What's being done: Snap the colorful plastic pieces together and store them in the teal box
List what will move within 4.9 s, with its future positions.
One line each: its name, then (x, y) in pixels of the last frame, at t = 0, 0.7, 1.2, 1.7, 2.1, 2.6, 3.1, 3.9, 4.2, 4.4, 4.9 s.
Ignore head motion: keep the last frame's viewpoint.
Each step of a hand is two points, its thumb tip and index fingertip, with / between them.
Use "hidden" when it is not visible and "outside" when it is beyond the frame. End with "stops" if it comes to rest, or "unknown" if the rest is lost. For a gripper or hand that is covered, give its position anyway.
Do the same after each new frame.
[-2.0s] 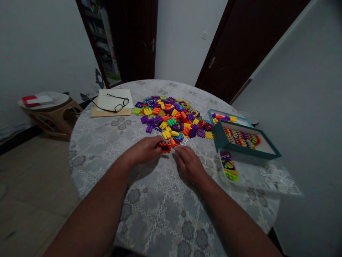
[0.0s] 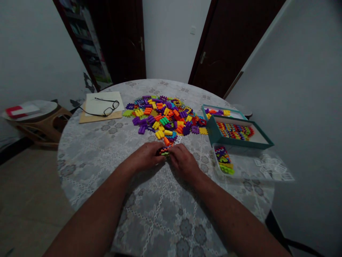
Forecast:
stack of colorful toothed pieces: (164, 151) (163, 147) (167, 152) (172, 156) (172, 158) (173, 156) stops
lime green toothed piece: (165, 154) (164, 150) (169, 157) (174, 159) (173, 161) (174, 160) stops
blue toothed piece: (174, 136) (174, 136) (177, 143) (182, 151) (173, 154) stops
left hand: (163, 157)/(166, 155) (158, 152)/(164, 151) (162, 157)/(167, 156) (167, 160)/(173, 157) (168, 160)/(177, 152) (169, 161)/(173, 159) (169, 162)/(173, 159) (169, 158)/(176, 151) (169, 158)/(174, 151) (170, 158)/(174, 150) (171, 160)/(178, 148)
right hand: (170, 155)/(166, 152) (179, 143)/(174, 136) (183, 148)/(180, 147) (188, 151)/(185, 146) (177, 159)/(172, 152) (181, 151)/(179, 144) (188, 146)/(185, 145) (179, 153)/(175, 153) (178, 153)/(175, 154) (175, 155)/(174, 153) (172, 161)/(172, 152)

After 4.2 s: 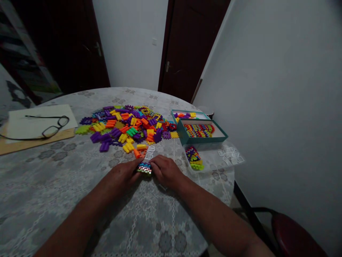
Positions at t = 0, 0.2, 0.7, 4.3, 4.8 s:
stack of colorful toothed pieces: (144, 168) (143, 169) (146, 168) hidden (210, 131)
left hand: (141, 172)/(146, 163) (142, 173)/(147, 162) (143, 175)/(150, 160) (128, 156)/(130, 155) (122, 159)/(123, 149)
right hand: (150, 165)/(148, 167) (147, 168)/(146, 166) (145, 175)/(144, 165) unknown

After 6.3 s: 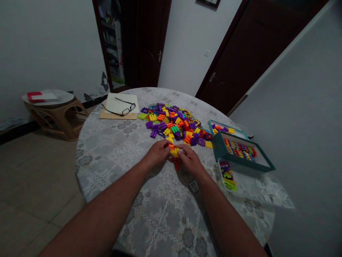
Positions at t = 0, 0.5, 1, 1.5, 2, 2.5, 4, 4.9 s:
orange ridged block: (171, 147) (157, 139) (160, 140) hidden hidden hidden hidden hidden
yellow ridged block: (175, 152) (161, 139) (164, 140) (171, 142) (171, 145) (178, 147) (233, 129) (234, 131)
yellow ridged block: (170, 138) (169, 141) (170, 140) (174, 145) (176, 147) (178, 149) (230, 130) (232, 131)
orange triangular piece: (176, 164) (176, 164) (176, 164) (176, 164) (176, 164) (176, 164) (176, 164) (177, 156)
left hand: (170, 149)/(174, 149) (162, 142)/(162, 137) (165, 143)/(165, 139) (172, 144)/(172, 138) (172, 149)/(173, 143) (178, 152)/(178, 141) (173, 152)/(175, 151) (171, 160)/(179, 153)
right hand: (179, 153)/(175, 148) (171, 144)/(172, 140) (171, 144)/(174, 141) (177, 147)/(175, 151) (178, 146)/(178, 145) (177, 151)/(176, 142) (232, 125)/(235, 124) (192, 169)/(191, 165)

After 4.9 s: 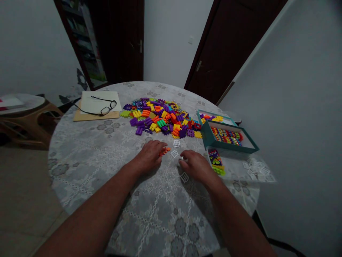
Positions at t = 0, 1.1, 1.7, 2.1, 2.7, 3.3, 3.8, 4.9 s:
orange triangular piece: (166, 151) (163, 149) (163, 148) (163, 147) (163, 147) hidden hidden (159, 146)
white square lattice piece: (182, 158) hidden hidden hidden hidden hidden (197, 161) hidden
white square lattice piece: (174, 153) (174, 153) (174, 153) (174, 153) (174, 153) (173, 154) (164, 154) (169, 157)
white square lattice piece: (177, 143) (175, 146) (175, 145) (166, 148) (163, 150) (164, 151) (163, 155) (167, 157)
left hand: (160, 155)/(167, 147) (162, 150)/(166, 146) (164, 152)/(169, 144) (165, 151)/(168, 147) (160, 148)/(163, 147) (161, 152)/(164, 151) (161, 155)/(164, 156) (163, 158)/(167, 158)
right hand: (181, 161)/(180, 157) (180, 149)/(176, 141) (176, 148)/(174, 148) (169, 153)/(165, 150) (177, 151)/(177, 148) (178, 151)/(175, 149) (168, 156)/(168, 157) (176, 157)/(174, 155)

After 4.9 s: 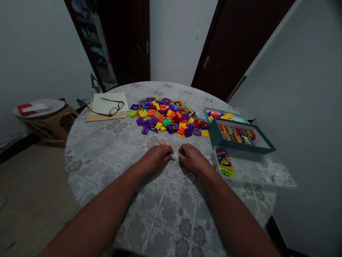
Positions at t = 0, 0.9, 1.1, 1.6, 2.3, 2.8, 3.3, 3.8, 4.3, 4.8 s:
white square lattice piece: hidden hidden hidden hidden (191, 159) (193, 160) (188, 157) (176, 156) (176, 158) (176, 159)
left hand: (168, 157)/(172, 158) (168, 156)/(174, 150) (169, 156)/(174, 153) (171, 157)/(173, 156) (171, 158)/(173, 157) (172, 159)/(174, 159) (173, 160)/(175, 159) (173, 159)/(177, 156) (173, 159)/(180, 149) (172, 159)/(177, 158)
right hand: (181, 157)/(179, 154) (178, 153)/(177, 153) (175, 154)/(173, 154) (199, 154)/(194, 150) (194, 162)/(190, 157) (196, 164)/(195, 161) (189, 159)/(187, 159) (181, 159)/(175, 156) (188, 160)/(180, 156) (193, 181)/(190, 175)

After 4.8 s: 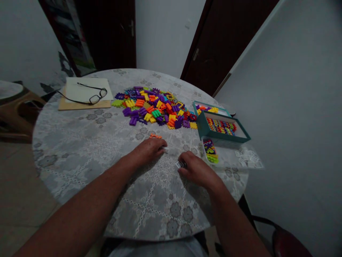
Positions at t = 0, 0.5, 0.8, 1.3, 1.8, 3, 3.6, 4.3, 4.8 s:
white square lattice piece: (179, 165) (182, 166) (182, 167) (186, 168) (184, 151) (165, 149) (245, 146) hidden hidden
white square lattice piece: (166, 150) (165, 149) (165, 149) (165, 149) (165, 149) (165, 149) (245, 146) hidden hidden
white square lattice piece: (166, 151) (165, 151) (165, 151) (165, 151) (165, 151) (165, 150) (244, 147) hidden hidden
white square lattice piece: (166, 152) (165, 151) (165, 152) (165, 151) (165, 152) (165, 150) (244, 147) hidden hidden
left hand: (162, 150)/(166, 149) (162, 151)/(166, 149) (163, 151)/(167, 150) (162, 151)/(166, 150) (163, 151)/(167, 150) (166, 147)/(170, 138) (155, 132)/(155, 130) (148, 131)/(150, 128) (154, 142)/(158, 133)
right hand: (182, 169)/(180, 164) (185, 170)/(180, 166) (185, 170)/(182, 166) (187, 170)/(189, 170) (184, 154)/(182, 153) (165, 152)/(162, 146) (246, 148)/(242, 144) (229, 153)/(225, 150) (175, 154)/(171, 149)

